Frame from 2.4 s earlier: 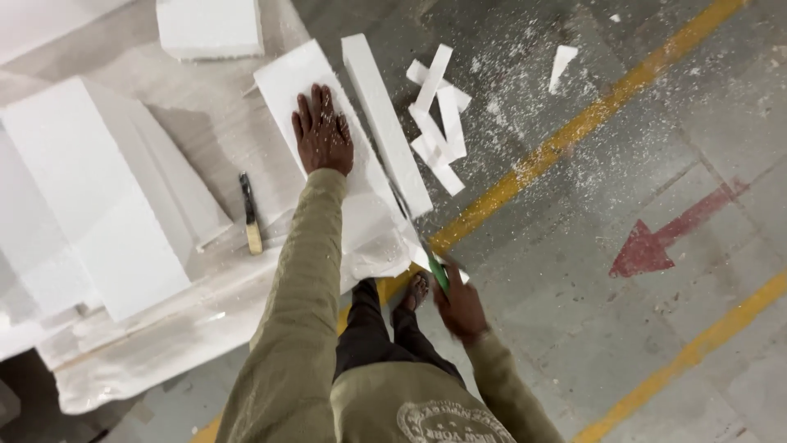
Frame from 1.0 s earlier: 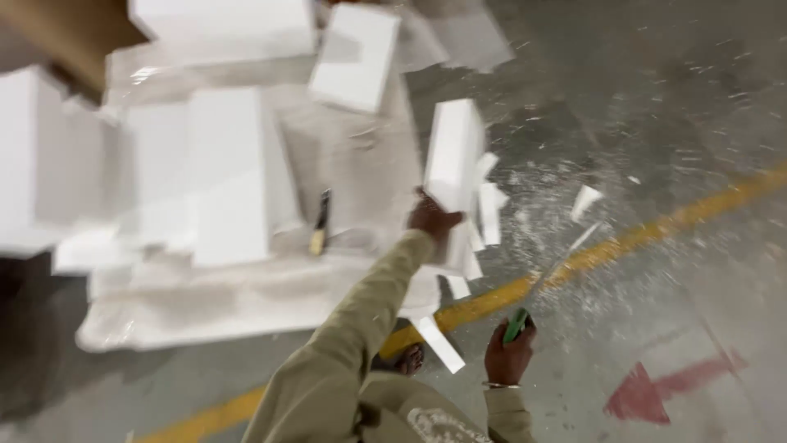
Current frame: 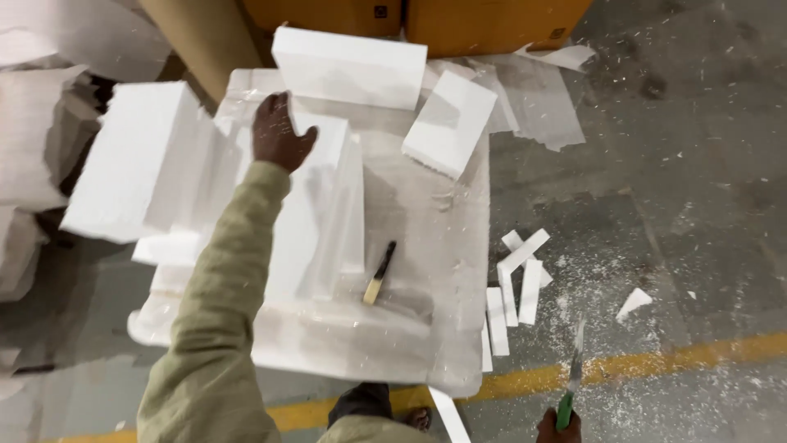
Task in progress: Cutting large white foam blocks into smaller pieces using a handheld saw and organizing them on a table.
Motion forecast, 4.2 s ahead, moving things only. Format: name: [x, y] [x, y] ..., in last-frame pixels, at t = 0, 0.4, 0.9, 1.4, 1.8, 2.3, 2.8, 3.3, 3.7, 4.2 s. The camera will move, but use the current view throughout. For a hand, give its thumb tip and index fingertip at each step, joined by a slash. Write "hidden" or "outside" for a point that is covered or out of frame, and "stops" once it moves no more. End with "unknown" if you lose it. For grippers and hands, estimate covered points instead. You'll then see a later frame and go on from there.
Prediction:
hand saw with green handle: [574, 369] outside outside outside outside [546, 338] [501, 280] [492, 267] stops
white foam block: [350, 68] [351, 87] [365, 63] [539, 174] [481, 260] [456, 257] [458, 257] [468, 267] [465, 258] [467, 257]
left hand: [316, 130]/[285, 92] [370, 88]/[378, 43] [390, 82]/[390, 43] [497, 194]/[477, 140] [453, 224]/[434, 226] [427, 224]/[414, 221] [430, 229]/[414, 226] [462, 251]/[468, 232] [469, 254]/[471, 230] [471, 253]/[472, 227]
right hand: [553, 409]/[562, 414] outside [562, 376]/[565, 360] outside outside [522, 398]/[522, 396] [490, 329]/[495, 319] [483, 313]/[490, 303] [481, 314]/[493, 304] [483, 311]/[496, 300]

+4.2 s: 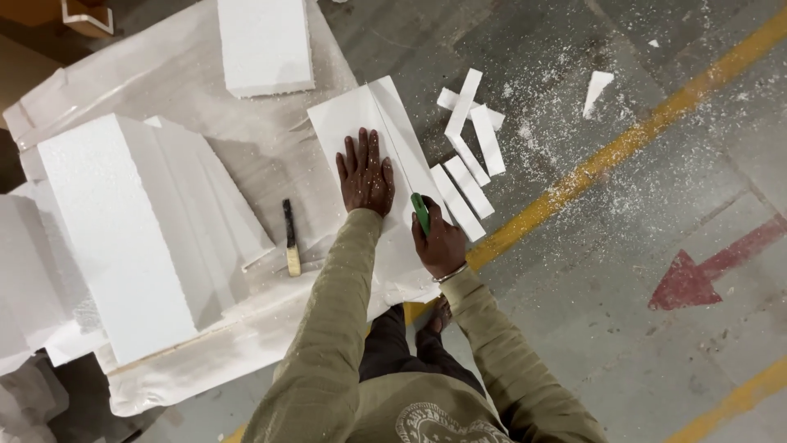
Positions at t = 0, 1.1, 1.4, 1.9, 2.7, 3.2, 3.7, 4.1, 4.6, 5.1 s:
hand saw with green handle: [400, 166] [390, 137] [396, 148] [397, 148] [411, 193] [422, 213] [437, 242] [447, 270] [444, 266] [446, 259]
white foam block: [371, 172] [365, 166] [364, 164] [364, 160] [363, 163] [362, 155] [360, 150] [360, 157] [354, 151] [354, 154]
left hand: [385, 159]/[373, 130] [384, 156]/[373, 126] [384, 156]/[371, 126] [386, 155]/[372, 126] [383, 150]/[369, 121] [380, 147]/[367, 119] [382, 139]/[366, 112] [383, 136]/[364, 110] stops
right hand: [415, 214]/[424, 196] [404, 182]/[414, 170] [411, 199]/[420, 188] [413, 194]/[421, 186] [424, 246]/[433, 235] [437, 260]/[443, 247] [451, 297]/[460, 281] [457, 321]/[468, 300] [458, 323]/[469, 304] [461, 314]/[469, 300]

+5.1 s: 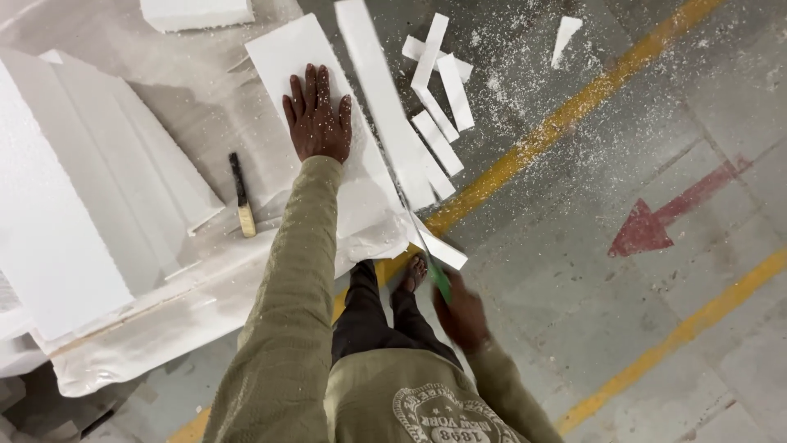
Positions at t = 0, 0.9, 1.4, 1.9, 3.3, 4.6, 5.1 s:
hand saw with green handle: [418, 231] [418, 215] [404, 201] hidden [687, 270] hidden hidden
white foam block: [317, 121] [351, 116] [323, 87] hidden [473, 115] [103, 40] outside
left hand: [345, 99]/[322, 68] [355, 170]/[321, 166] [343, 156]/[347, 135] unknown
right hand: [434, 286]/[442, 272] [427, 250]/[432, 237] [424, 260]/[428, 234] [463, 244]/[479, 237] [614, 304]/[611, 308] unknown

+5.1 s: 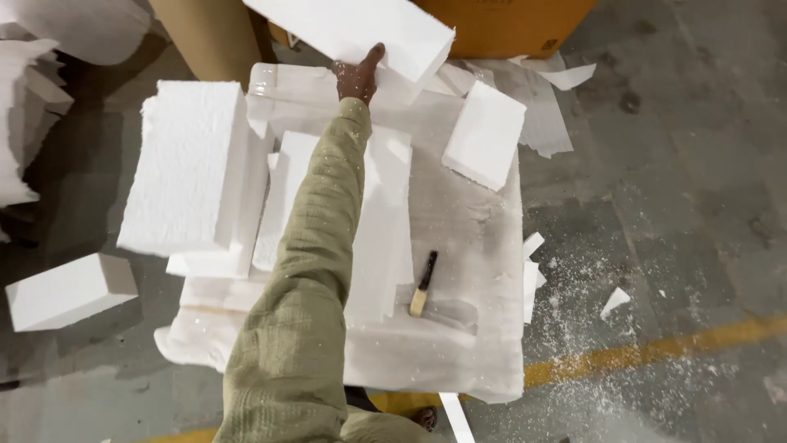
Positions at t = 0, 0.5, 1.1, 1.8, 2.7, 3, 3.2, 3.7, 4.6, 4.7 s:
hand saw with green handle: hidden [578, 370] [468, 168] [585, 327] [527, 205] [562, 267] [577, 301] [488, 293] [415, 362] [415, 362]
white foam block: [379, 221] [379, 221] [381, 199] [358, 83] [316, 67] hidden hidden hidden hidden hidden
white foam block: [357, 31] [294, 110] stops
white foam block: hidden hidden [330, 297] [330, 297] [407, 162] [359, 71] [351, 76] [373, 121] stops
left hand: [383, 44]/[347, 61] [359, 161]/[317, 140] [368, 226]/[338, 199] [376, 114]/[347, 106] [400, 186]/[366, 151] [358, 65]/[320, 64] [348, 66]/[303, 75] [387, 352]/[382, 357] [424, 420]/[428, 374] [372, 397]/[366, 342]

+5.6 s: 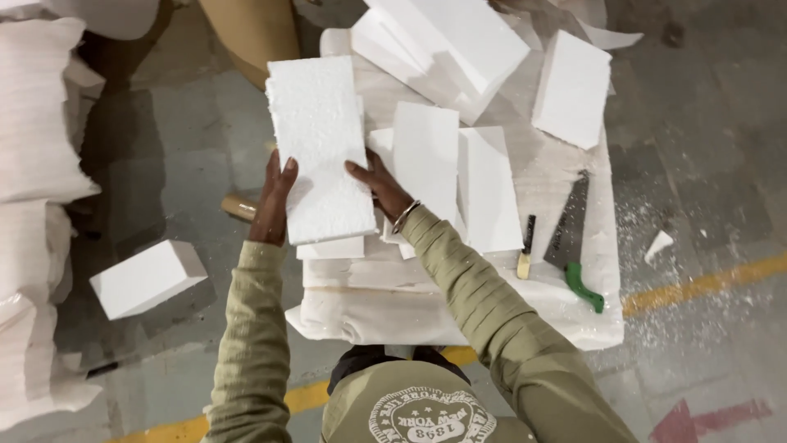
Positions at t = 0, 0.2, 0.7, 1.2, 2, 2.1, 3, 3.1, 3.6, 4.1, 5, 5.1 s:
stack of rough white foam slabs: [320, 148] [355, 146] [535, 199] [522, 206] stops
rough white foam slabs: hidden hidden [319, 168] [321, 172] [442, 171] [455, 181] [420, 207] [422, 216] stops
white foam block: hidden hidden [321, 183] [321, 183] [321, 183] [321, 183] [321, 183] [321, 183] [331, 188] [318, 81] [453, 12] [446, 17]
left hand: [295, 163]/[275, 151] [336, 171]/[309, 142] [528, 229]/[499, 192] [308, 207]/[264, 197] [420, 226]/[382, 196] [438, 233]/[399, 201] [404, 218]/[371, 205] [355, 216]/[317, 200] [323, 252]/[297, 244] [375, 180]/[355, 171] [363, 224]/[339, 218] [363, 222]/[340, 216]
right hand: [349, 162]/[360, 145] [381, 181]/[387, 152] [555, 225]/[546, 211] [455, 214]/[481, 186] [441, 235]/[469, 197] [454, 235]/[482, 200] [441, 227]/[472, 195] [448, 230]/[480, 195] [470, 229]/[494, 200] [423, 201]/[446, 164] [530, 49]/[534, 66] [536, 59]/[538, 77]

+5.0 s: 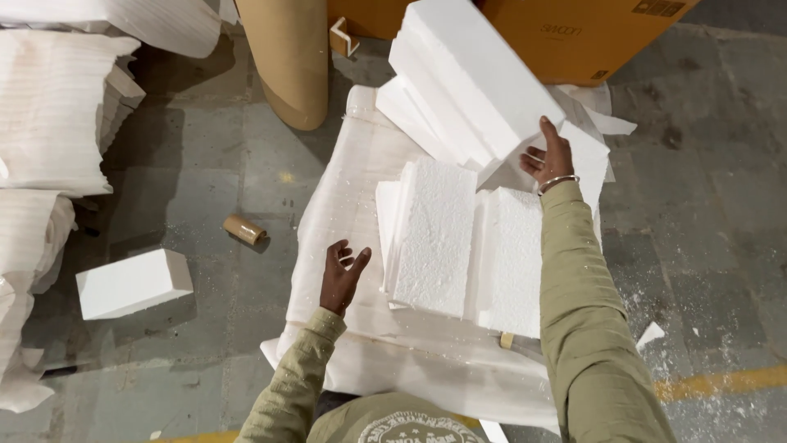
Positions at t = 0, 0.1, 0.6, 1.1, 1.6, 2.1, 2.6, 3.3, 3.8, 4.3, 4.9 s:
stack of rough white foam slabs: [514, 261] [514, 261] [514, 261] [514, 261] [514, 261] [514, 261] [511, 253] [462, 227] [492, 244] stops
rough white foam slabs: [434, 240] [434, 240] [425, 233] [418, 230] [331, 253] [333, 251] [344, 251] stops
white foam block: [480, 76] [473, 80] [505, 121] stops
left hand: [369, 252]/[346, 243] [370, 251]/[347, 241] [410, 246]/[375, 229] [401, 258]/[376, 230] [306, 275]/[305, 269] [309, 272]/[284, 256] [477, 289]/[449, 256] [452, 214]/[471, 228] [494, 338]/[499, 265] [463, 347]/[465, 345] outside
right hand: [545, 118]/[546, 133] [549, 128]/[549, 143] [429, 268]/[463, 248] [422, 272]/[452, 248] [343, 298]/[368, 264] [351, 300]/[378, 269] [545, 284]/[547, 286] [449, 272]/[453, 250] [491, 314]/[483, 301] [475, 362]/[487, 338] [572, 382]/[556, 356]

